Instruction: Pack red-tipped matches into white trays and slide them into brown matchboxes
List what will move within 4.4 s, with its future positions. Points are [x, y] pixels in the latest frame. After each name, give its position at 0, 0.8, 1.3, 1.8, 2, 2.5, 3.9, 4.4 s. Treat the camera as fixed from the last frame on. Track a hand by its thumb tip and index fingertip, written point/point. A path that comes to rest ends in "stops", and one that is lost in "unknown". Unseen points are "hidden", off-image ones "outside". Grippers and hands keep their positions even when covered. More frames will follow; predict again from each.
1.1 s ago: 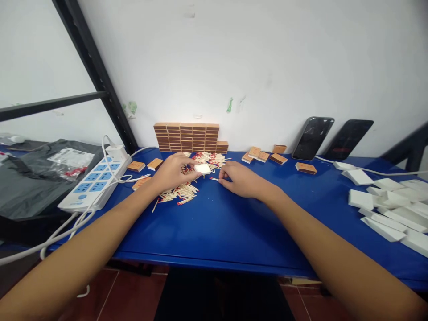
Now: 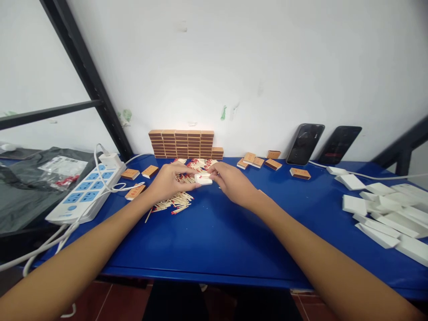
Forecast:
white matchbox tray: [203, 179] [202, 179] [202, 185] [201, 176] [194, 165] stops
left hand: [200, 186]/[200, 175] [201, 187]/[201, 175] [203, 193]/[205, 182] [198, 183]/[198, 173] [191, 171]/[190, 164] [192, 174]/[191, 168] stops
right hand: [212, 175]/[209, 176] [209, 179]/[206, 183] [203, 189]/[204, 195] [213, 172]/[214, 175] [211, 175]/[212, 175] [216, 178]/[217, 181] stops

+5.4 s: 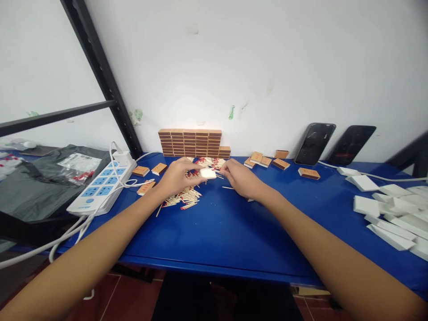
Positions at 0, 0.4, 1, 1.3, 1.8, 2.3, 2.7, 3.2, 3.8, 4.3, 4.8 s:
white matchbox tray: [208, 173] [207, 170] [205, 168] [210, 175] [205, 169] [208, 175] [209, 175] [205, 169] [202, 167] [198, 162] [201, 165]
red-tipped match: hidden hidden [223, 175] [214, 171] hidden hidden hidden hidden hidden hidden hidden
left hand: [206, 180]/[206, 169] [206, 178]/[204, 168] [204, 175]/[202, 167] [207, 183]/[208, 170] [204, 174]/[202, 167] [207, 181]/[206, 171] [207, 182]/[206, 171] [204, 175]/[201, 167] [201, 173]/[198, 165] [198, 167]/[196, 162] [200, 170]/[198, 165]
right hand: [222, 171]/[222, 174] [221, 172]/[220, 175] [230, 174]/[231, 177] [220, 172]/[220, 174] [219, 175]/[220, 174] [221, 172]/[223, 175] [220, 174]/[220, 177] [217, 176]/[215, 179] [220, 174]/[220, 177] [223, 181]/[224, 184] [225, 188]/[227, 189]

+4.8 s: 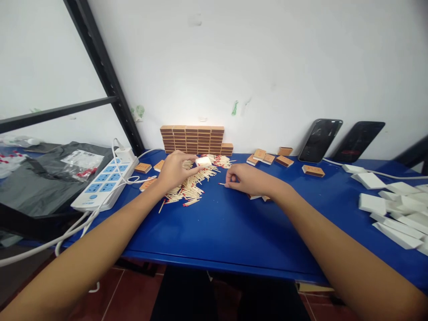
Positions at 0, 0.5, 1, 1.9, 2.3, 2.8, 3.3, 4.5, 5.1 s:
white matchbox tray: [203, 161] [204, 163] [204, 164] [208, 169] [215, 178] [205, 164] [205, 163] [206, 164] [206, 166]
red-tipped match: [225, 184] [224, 184] [224, 185] [222, 182] [216, 176] hidden hidden hidden hidden
left hand: [202, 167]/[200, 161] [203, 169]/[201, 162] [204, 169]/[202, 162] [207, 174]/[204, 166] [213, 184]/[214, 173] [204, 170]/[202, 163] [204, 169]/[202, 161] [206, 171]/[203, 163] [206, 172]/[203, 164]
right hand: [227, 185]/[229, 186] [228, 181]/[228, 186] [223, 170]/[220, 172] [227, 180]/[229, 185] [222, 175]/[221, 178] [221, 171]/[221, 173] [217, 176]/[218, 180] [221, 172]/[220, 174] [225, 175]/[224, 180]

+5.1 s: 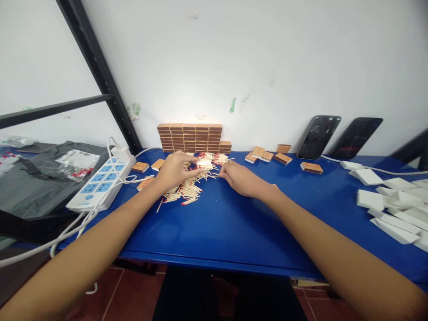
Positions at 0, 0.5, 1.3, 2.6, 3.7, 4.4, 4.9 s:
white matchbox tray: [205, 165] [212, 174] [203, 163] [211, 172] [203, 163] [210, 170] [203, 159]
left hand: [204, 171]/[201, 163] [209, 179]/[208, 168] [203, 169]/[200, 161] [208, 179]/[209, 168] [202, 169]/[199, 161] [208, 175]/[205, 167] [202, 164]/[197, 158]
right hand: [223, 173]/[223, 178] [220, 168]/[220, 171] [216, 175]/[215, 179] [213, 168]/[213, 170] [221, 172]/[222, 176] [218, 169]/[218, 171] [207, 178]/[209, 182]

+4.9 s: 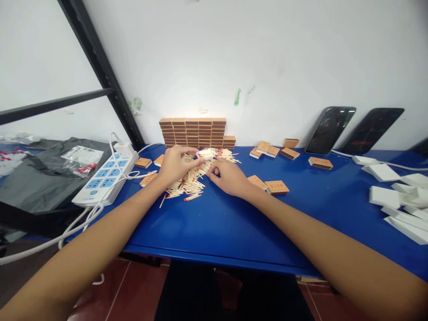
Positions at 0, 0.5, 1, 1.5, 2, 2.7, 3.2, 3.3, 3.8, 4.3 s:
white matchbox tray: [205, 154] [207, 162] [215, 172] [208, 155] [205, 156] [215, 171] [209, 159] [209, 158] [206, 156] [215, 166]
left hand: [205, 159]/[200, 154] [207, 166]/[202, 158] [212, 177]/[211, 166] [206, 160]/[202, 155] [205, 162]/[201, 155] [212, 177]/[211, 166] [209, 165]/[204, 158] [208, 163]/[203, 157] [206, 161]/[201, 154] [211, 172]/[209, 162]
right hand: [210, 173]/[212, 178] [221, 167]/[222, 171] [222, 168]/[222, 170] [210, 171]/[212, 173] [213, 173]/[215, 177] [222, 169]/[223, 172] [221, 171]/[226, 170] [218, 172]/[220, 172] [212, 173]/[213, 176] [221, 163]/[220, 165]

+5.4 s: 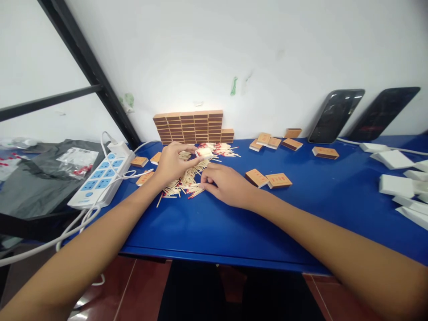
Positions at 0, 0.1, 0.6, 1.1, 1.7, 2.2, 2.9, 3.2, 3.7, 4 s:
white matchbox tray: [204, 153] [205, 154] [209, 159] [213, 164] [212, 161] [206, 153] [206, 155] [208, 159] [214, 164] [214, 165]
red-tipped match: [197, 185] [199, 180] [214, 153] [213, 158] [212, 156] hidden hidden hidden hidden hidden
red-tipped match: hidden hidden hidden hidden hidden hidden [201, 188] [210, 167] [213, 161] [213, 160]
left hand: [203, 158]/[199, 151] [203, 160]/[199, 153] [206, 164]/[203, 154] [208, 169]/[208, 159] [208, 167]/[207, 159] [205, 159]/[201, 152] [205, 161]/[201, 154] [206, 164]/[203, 156] [210, 171]/[208, 161] [210, 171]/[208, 161]
right hand: [201, 183]/[205, 187] [203, 180]/[208, 184] [219, 153]/[222, 156] [219, 159]/[219, 161] [220, 158]/[218, 161] [209, 168]/[210, 173] [206, 185]/[210, 188] [215, 165]/[219, 169] [218, 161]/[221, 163] [220, 161]/[218, 162]

